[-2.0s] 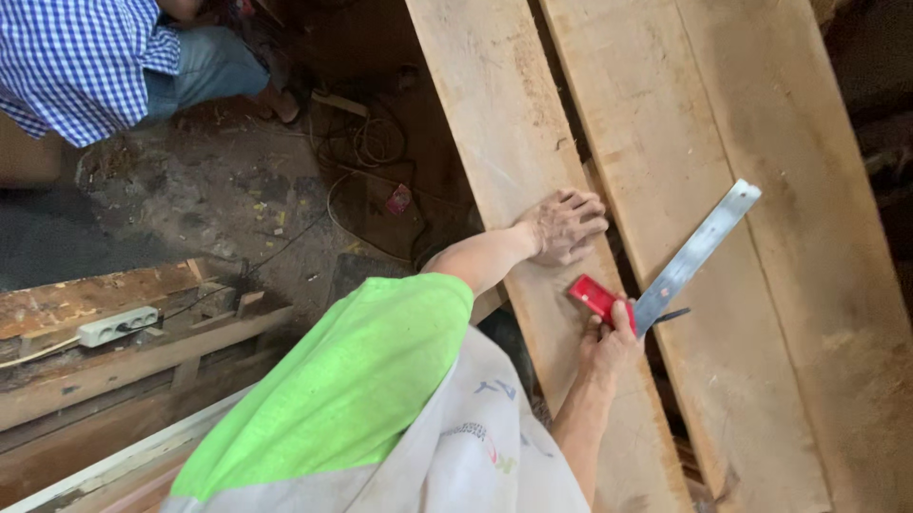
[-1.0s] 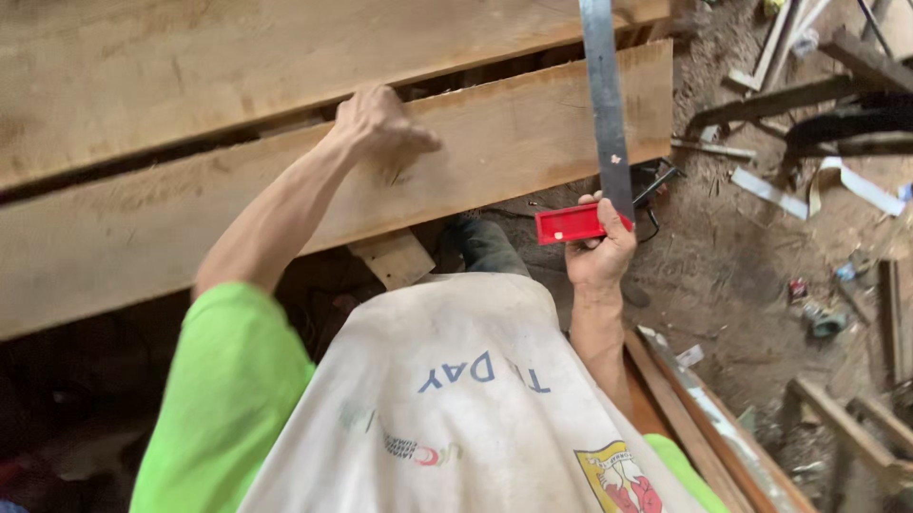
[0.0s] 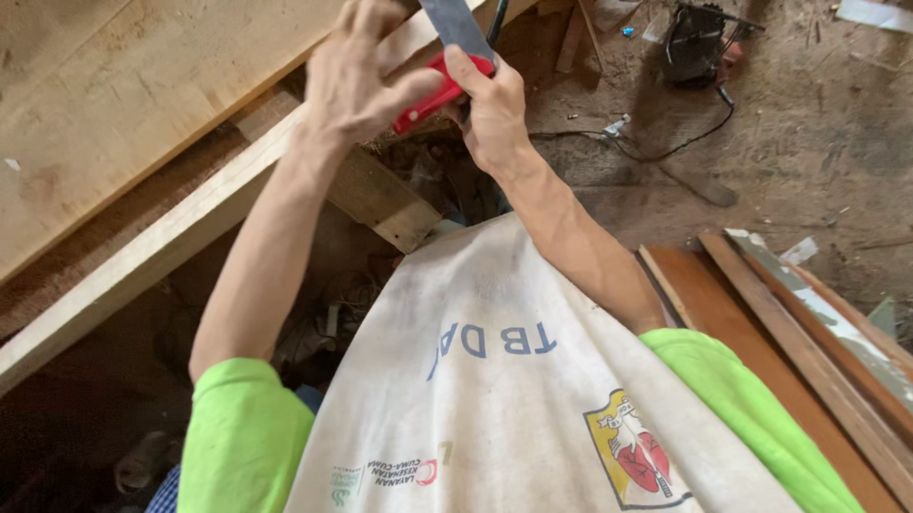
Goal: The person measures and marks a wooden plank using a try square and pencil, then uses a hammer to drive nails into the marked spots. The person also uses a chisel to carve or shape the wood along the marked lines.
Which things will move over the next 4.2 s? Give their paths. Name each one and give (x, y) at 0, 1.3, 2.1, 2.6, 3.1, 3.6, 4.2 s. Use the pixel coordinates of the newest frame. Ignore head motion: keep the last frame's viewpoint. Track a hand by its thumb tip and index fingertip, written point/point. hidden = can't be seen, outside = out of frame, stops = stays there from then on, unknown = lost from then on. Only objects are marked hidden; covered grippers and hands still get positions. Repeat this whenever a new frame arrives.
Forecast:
try square with red handle: (454, 50) (463, 10) outside (418, 19) (343, 41) outside outside
dark pencil: (498, 21) (563, 2) (575, 7) (484, 9) (427, 11) outside outside
long pale wooden plank: (228, 192) (242, 159) (271, 144) (300, 126) (314, 118) (336, 102) (322, 66)
left hand: (431, 82)/(386, 23) (434, 90)/(453, 5) (431, 87)/(451, 0) (416, 99)/(396, 18) (414, 119)/(364, 76) (338, 69)/(303, 71) (364, 47)/(294, 51)
right hand: (458, 50)/(446, 44) outside outside/(520, 1) (436, 72)/(473, 69) (401, 86)/(433, 67) (464, 24)/(496, 10) (493, 5)/outside

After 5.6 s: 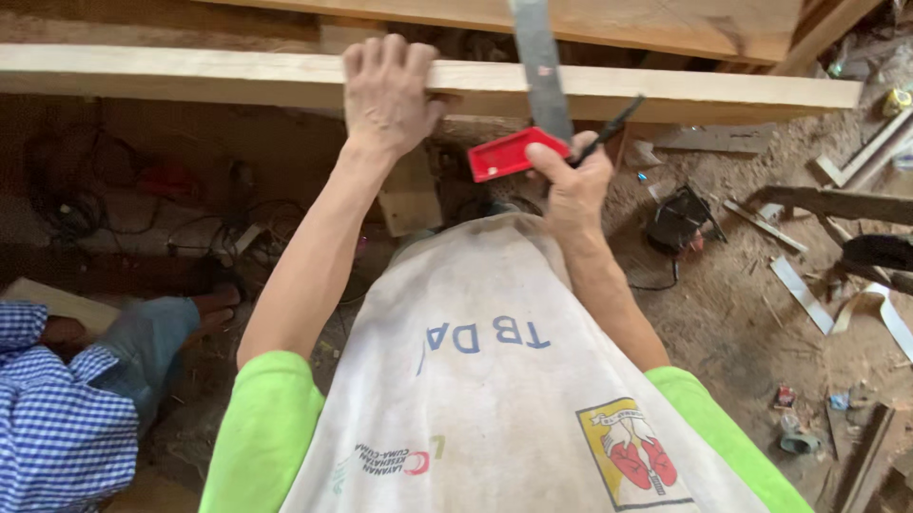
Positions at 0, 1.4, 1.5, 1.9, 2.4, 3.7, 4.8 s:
try square with red handle: (542, 97) (417, 83) (418, 81) (351, 82) (155, 71) (127, 13) (3, 13)
dark pencil: (605, 134) (473, 142) (466, 141) (386, 146) (233, 157) (197, 111) (75, 72)
long pale wooden plank: (371, 74) (335, 83) (320, 80) (174, 66) (35, 44) (172, 68) outside
left hand: (440, 108)/(414, 62) (357, 104)/(323, 64) (348, 103)/(323, 60) (233, 96)/(185, 52) (63, 75)/outside (52, 84)/(12, 37) outside
right hand: (535, 149)/(567, 153) (433, 130)/(440, 133) (428, 126)/(435, 128) (349, 122)/(364, 126) (171, 146)/(198, 160) (129, 92)/(144, 102) (32, 52)/(58, 60)

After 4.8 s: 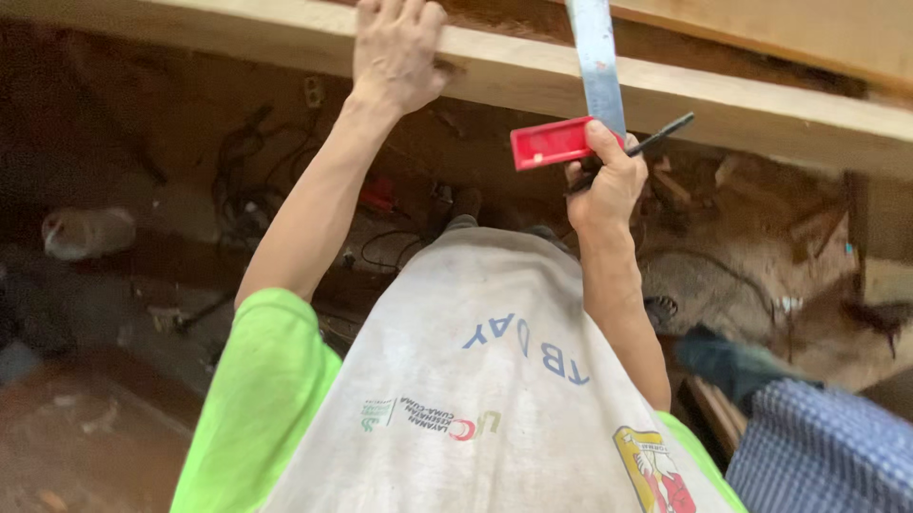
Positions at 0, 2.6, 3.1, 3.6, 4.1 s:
try square with red handle: (596, 93) (619, 153) (448, 198) (342, 311) (249, 280)
dark pencil: (642, 145) (693, 205) (503, 205) (338, 322) hidden
long pale wooden plank: (471, 64) (728, 107) stops
left hand: (447, 73)/(426, 23) (512, 136)/(491, 129) (487, 231)/(469, 231) (360, 305)/(378, 311) (261, 291)/(267, 292)
right hand: (609, 126)/(620, 132) (634, 199)/(659, 223) (478, 227)/(495, 234) (356, 346)/(352, 331) (295, 275)/(306, 267)

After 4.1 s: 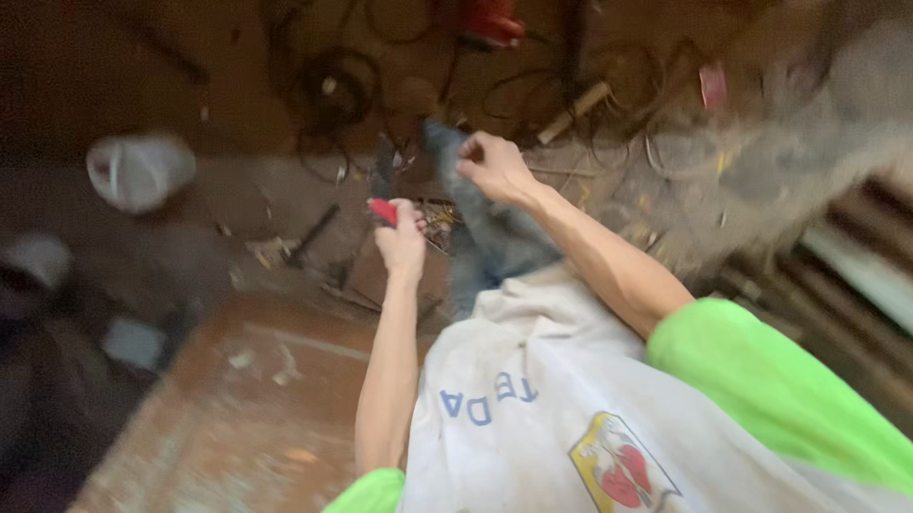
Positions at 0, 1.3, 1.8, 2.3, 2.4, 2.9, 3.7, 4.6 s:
try square with red handle: (382, 192) (341, 119) (362, 130) (358, 143) (360, 146) (368, 163) (324, 115) outside
dark pencil: hidden (326, 136) (340, 142) (337, 153) (332, 157) (355, 162) (310, 161) outside
red electric planer: (489, 21) (413, 73) (420, 217) (404, 216) (390, 231) (394, 230) hidden hidden
left hand: (404, 203)/(408, 204) (338, 131)/(343, 128) (353, 142)/(358, 140) (345, 155)/(351, 153) (344, 156)/(351, 155) (369, 174)/(366, 170) (324, 153)/(323, 154) outside
right hand: (460, 168)/(466, 154) (413, 91)/(427, 86) (413, 222)/(420, 221) (394, 235)/(398, 233) (386, 241)/(390, 239) (369, 197)/(376, 195) (296, 149)/(321, 139) outside

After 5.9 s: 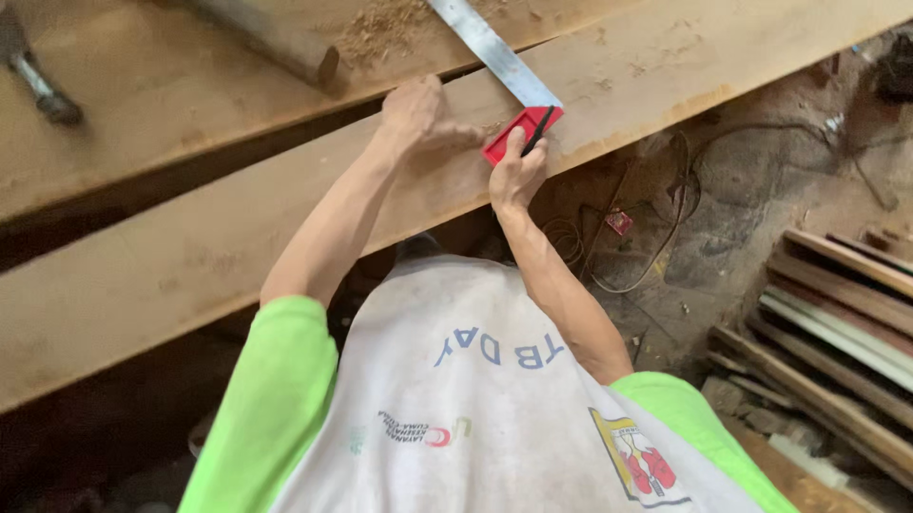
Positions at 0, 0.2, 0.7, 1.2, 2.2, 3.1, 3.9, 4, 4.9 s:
try square with red handle: (514, 83) (509, 76) (698, 164) (688, 132) (709, 134) (706, 113) (252, 349) (202, 374) (131, 379)
dark pencil: (538, 131) (546, 132) (703, 197) (695, 150) (823, 143) (756, 146) (321, 350) (264, 364) (201, 362)
long pale wooden plank: (399, 178) (414, 171) (485, 209) (531, 237) (547, 220) (548, 228) (248, 308) (187, 363) (126, 372)
left hand: (475, 144)/(429, 96) (482, 140)/(438, 117) (523, 211)/(495, 200) (625, 200)/(673, 118) (650, 190)/(711, 129) (650, 177)/(705, 116) (141, 329)/(154, 325) (88, 376)/(78, 359) (122, 414)/(109, 392)
right hand: (521, 130)/(524, 136) (531, 124)/(532, 132) (681, 180)/(670, 181) (666, 150)/(649, 154) (817, 136)/(793, 124) (728, 134)/(737, 145) (277, 370)/(306, 362) (227, 384)/(253, 377) (189, 376)/(187, 375)

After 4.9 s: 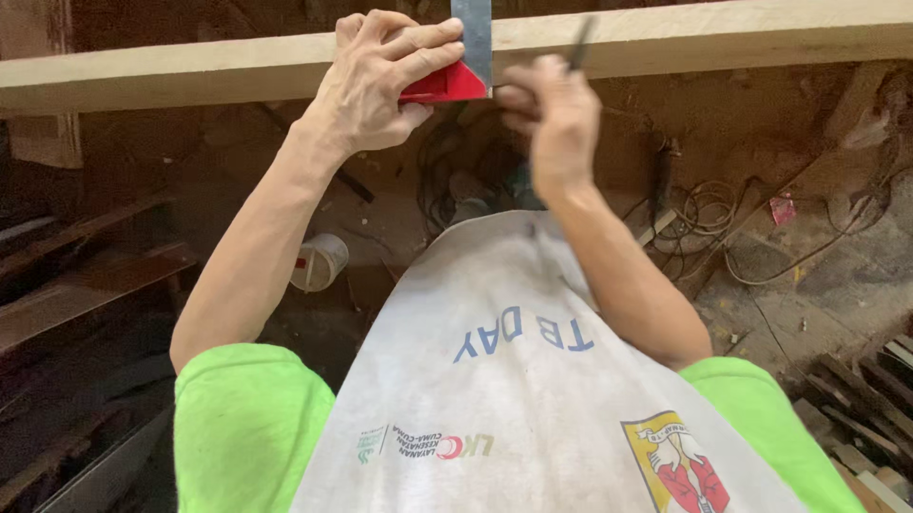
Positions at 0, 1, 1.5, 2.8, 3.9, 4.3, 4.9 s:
try square with red handle: (468, 54) (487, 42) (493, 6) (218, 90) (278, 66) (186, 60) (187, 59)
dark pencil: (578, 51) (571, 86) (568, 47) (278, 143) (333, 103) (260, 82) (252, 92)
long pale wooden plank: (442, 57) (440, 49) (442, 51) hidden (319, 60) (257, 54) (234, 55)
left hand: (420, 103)/(452, 53) (434, 95)/(470, 40) (437, 94)/(476, 42) unknown
right hand: (559, 62)/(533, 73) (520, 60)/(522, 61) (538, 54)/(532, 63) (244, 135)/(260, 160) (291, 92)/(304, 118) (216, 82)/(235, 105) (215, 90)/(232, 116)

